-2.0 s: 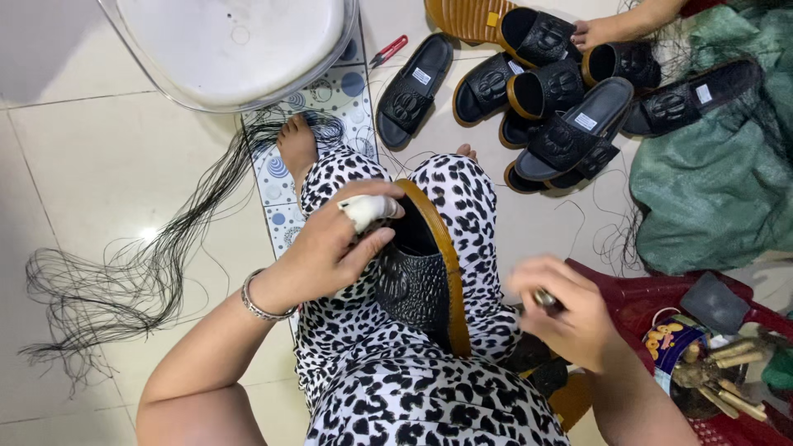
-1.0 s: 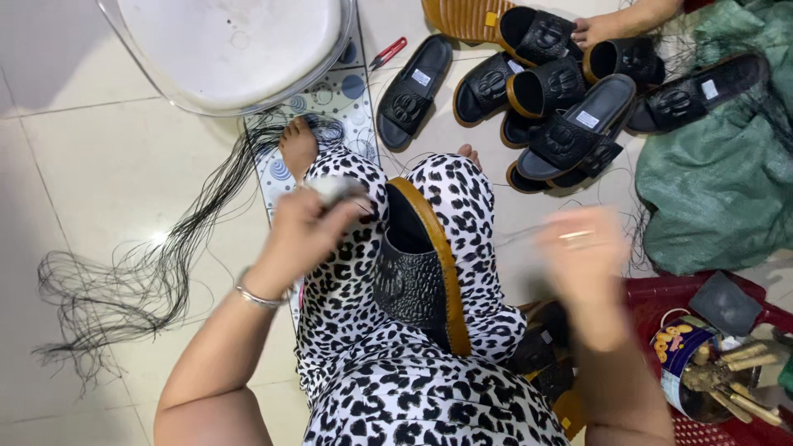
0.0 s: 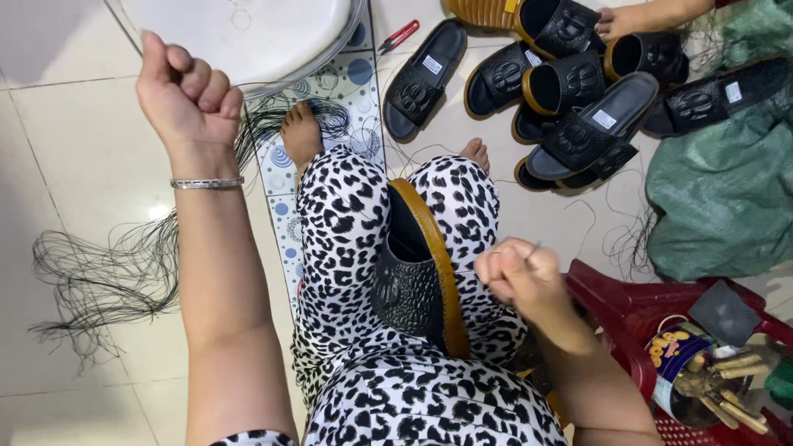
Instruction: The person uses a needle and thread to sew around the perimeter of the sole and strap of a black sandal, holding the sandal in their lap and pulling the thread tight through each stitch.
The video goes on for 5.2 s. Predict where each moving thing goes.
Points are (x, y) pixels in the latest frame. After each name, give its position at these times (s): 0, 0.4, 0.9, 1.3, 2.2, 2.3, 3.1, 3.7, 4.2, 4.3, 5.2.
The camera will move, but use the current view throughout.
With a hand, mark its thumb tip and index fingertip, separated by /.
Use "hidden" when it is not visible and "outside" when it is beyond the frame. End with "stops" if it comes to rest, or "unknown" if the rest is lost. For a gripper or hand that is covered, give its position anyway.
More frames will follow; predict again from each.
black sandal with tan sole: (420, 270) (420, 270) (436, 277) (427, 279) (437, 277) (430, 277) (429, 281) (442, 287) (440, 275) (439, 275) (431, 278)
sewing awl with hooked needle: (510, 295) (506, 292) (500, 288) (466, 286) (512, 297) (499, 295) (501, 297) (529, 306) (486, 275) (486, 275) (466, 258)
black sewing thread strand: (335, 198) hidden hidden hidden hidden (425, 252) (429, 257) (446, 261) (370, 238) (368, 242) hidden
left hand: (142, 29)/(178, 64) (370, 264)/(370, 229) (438, 312)/(396, 290) (408, 281)/(401, 252) (414, 262)/(400, 256) (413, 262)/(399, 258) (418, 265)/(410, 262) (420, 272)/(430, 260) (332, 184)/(341, 171) (335, 200)/(333, 172) (429, 264)/(423, 259)
right hand: (500, 249)/(498, 284) (523, 294)/(486, 268) (522, 306)/(467, 280) (465, 297)/(465, 280) (517, 317)/(481, 280) (507, 304)/(469, 281) (515, 317)/(469, 285) (532, 318)/(495, 283) (488, 288)/(488, 275) (485, 286)/(485, 273) (470, 285)/(464, 269)

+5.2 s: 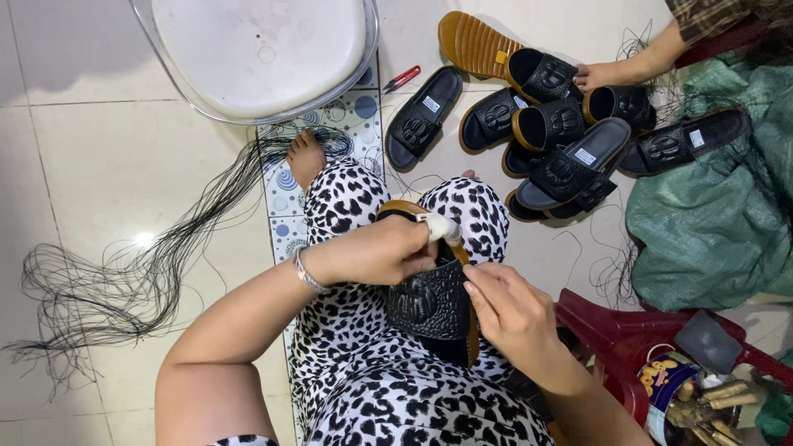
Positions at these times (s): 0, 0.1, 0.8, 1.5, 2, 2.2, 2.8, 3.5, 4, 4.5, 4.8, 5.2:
black sandal with tan sole: (431, 287) (432, 290) (421, 288) (421, 292) (420, 287) (420, 287) (420, 287) (415, 291) (421, 288) stops
sewing awl with hooked needle: (466, 263) (495, 280) (523, 309) hidden hidden hidden hidden (492, 280) (475, 279) (458, 275) (466, 284) (488, 289)
black sewing thread strand: hidden hidden (485, 291) hidden hidden hidden (415, 264) hidden hidden hidden hidden hidden
left hand: (433, 266)/(426, 263) (438, 272)/(431, 267) (404, 243)/(409, 226) (393, 246)/(400, 237) (343, 253)/(345, 226) (384, 290)/(347, 303) (389, 254)/(349, 260) (411, 255)/(422, 222) (438, 256)/(422, 237) (401, 269)/(382, 262) (426, 268)/(418, 266) (419, 271)/(418, 268)
right hand: (470, 289)/(464, 273) (494, 300)/(476, 280) (528, 280)/(517, 290) (486, 289)/(475, 272) unknown

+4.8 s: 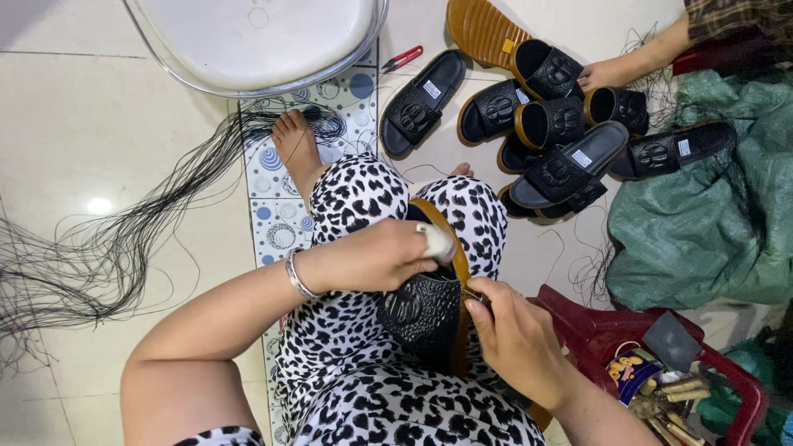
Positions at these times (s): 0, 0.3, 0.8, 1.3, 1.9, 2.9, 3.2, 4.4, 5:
sewing awl with hooked needle: (475, 295) (499, 303) (540, 316) (533, 317) (526, 318) (506, 295) (460, 287) (472, 302) (509, 303)
black sewing thread strand: hidden hidden (430, 274) (430, 266) (430, 257) hidden hidden hidden (441, 274)
left hand: (432, 275)/(422, 271) (425, 278)/(426, 276) (421, 244)/(433, 221) (372, 295)/(332, 307) (380, 70)/(406, 62) (441, 308)/(431, 290) (432, 290)/(427, 288) (434, 283)/(436, 278) (419, 276)/(408, 275)
right hand: (470, 305)/(474, 285) (496, 326)/(468, 282) (509, 330)/(501, 339) (645, 223)/(648, 221) (491, 318)/(479, 319) (519, 317)/(472, 285) (464, 300)/(465, 286) (467, 313)/(470, 289) (508, 323)/(477, 288)

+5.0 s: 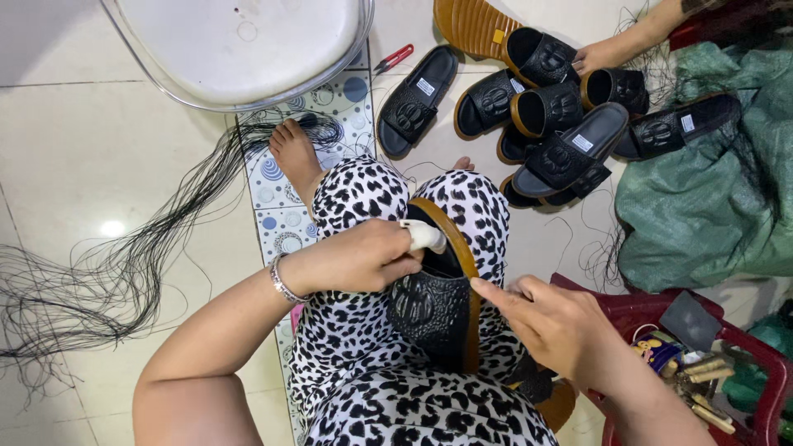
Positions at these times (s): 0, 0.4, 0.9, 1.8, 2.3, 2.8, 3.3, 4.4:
sewing awl with hooked needle: (511, 292) (603, 329) (532, 303) hidden hidden hidden hidden (462, 274)
black sewing thread strand: (441, 269) (504, 293) (486, 295) (550, 265) (496, 269) (434, 274) hidden hidden
left hand: (419, 273)/(408, 272) (397, 260)/(413, 241) (385, 271)/(393, 255) (217, 198)/(220, 185) (396, 292)/(367, 305) (422, 273)/(375, 268) (266, 215)/(242, 209) (453, 263)/(445, 236)
right hand: (512, 313)/(478, 280) (566, 333)/(544, 295) (502, 297)/(511, 276) (717, 227)/(699, 231) (509, 271)/(516, 237) (501, 289)/(482, 315) (549, 282)/(531, 246) (471, 284)/(480, 278)

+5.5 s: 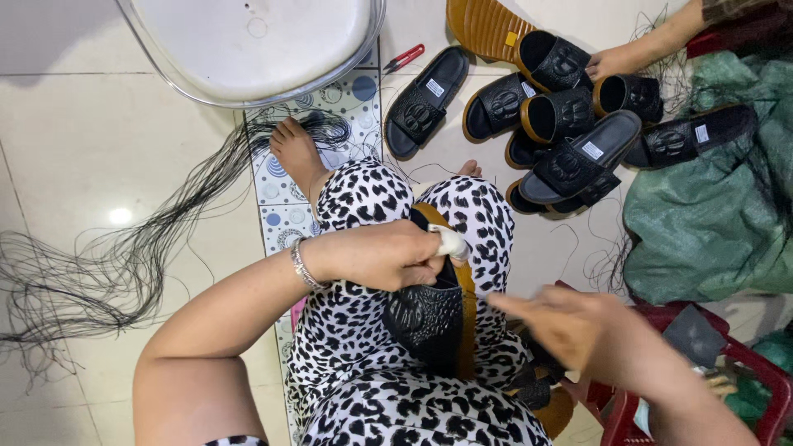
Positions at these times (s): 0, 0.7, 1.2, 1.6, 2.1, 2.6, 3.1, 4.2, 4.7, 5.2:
black sandal with tan sole: (431, 295) (431, 297) (434, 299) (431, 290) (431, 290) (431, 290) (431, 290) (424, 273) stops
sewing awl with hooked needle: (520, 312) (522, 325) (524, 336) (520, 317) (515, 298) (525, 251) (604, 285) (460, 331) (500, 301) (510, 295)
black sewing thread strand: hidden (435, 273) (444, 287) (527, 265) (433, 258) (426, 243) (526, 279) hidden hidden hidden
left hand: (436, 281)/(421, 275) (411, 265)/(416, 242) (408, 278)/(414, 260) (383, 282)/(347, 292) (401, 191)/(411, 201) (341, 94)/(359, 94) (251, 225)/(264, 242) (392, 312)/(403, 293) (398, 319)/(408, 297) (428, 334)/(440, 306)
right hand: (538, 321)/(497, 286) (532, 288)/(520, 295) (495, 332)/(487, 339) (599, 214)/(602, 213) (526, 273)/(524, 263) (508, 245)/(494, 267) (554, 273)/(545, 262) (445, 333)/(473, 286) (497, 313)/(474, 295) (509, 308)/(479, 287)

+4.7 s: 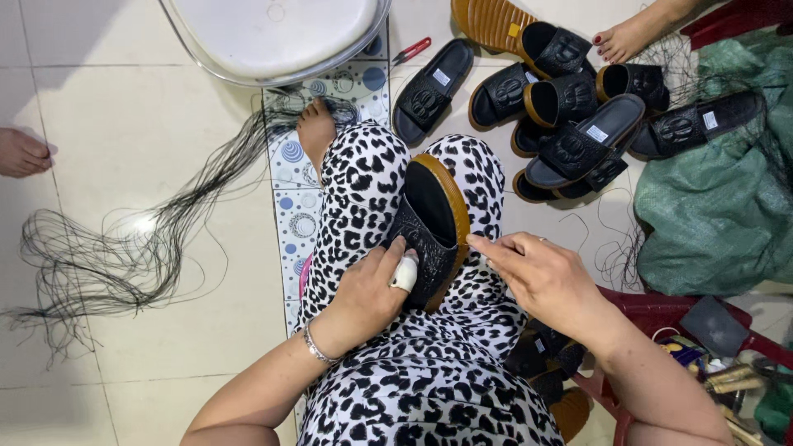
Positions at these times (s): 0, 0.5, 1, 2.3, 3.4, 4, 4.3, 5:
sewing awl with hooked needle: (498, 249) (508, 243) (455, 231) (453, 224) (479, 241) (488, 245) (483, 250) (486, 259)
black sewing thread strand: hidden hidden hidden (433, 223) hidden (458, 231) stops
left hand: (401, 276)/(410, 253) (428, 280)/(439, 255) (425, 271)/(430, 263) (407, 222)/(402, 230) (428, 243)/(429, 234) (427, 211)/(409, 224) (413, 206)/(395, 218) (313, 99)/(297, 70)
right hand: (496, 262)/(473, 243) (507, 256)/(477, 238) (469, 232)/(462, 223) (454, 235)/(454, 210) (493, 253)/(467, 218) (461, 240)/(461, 229) (489, 225)/(480, 246) (467, 239)/(457, 232)

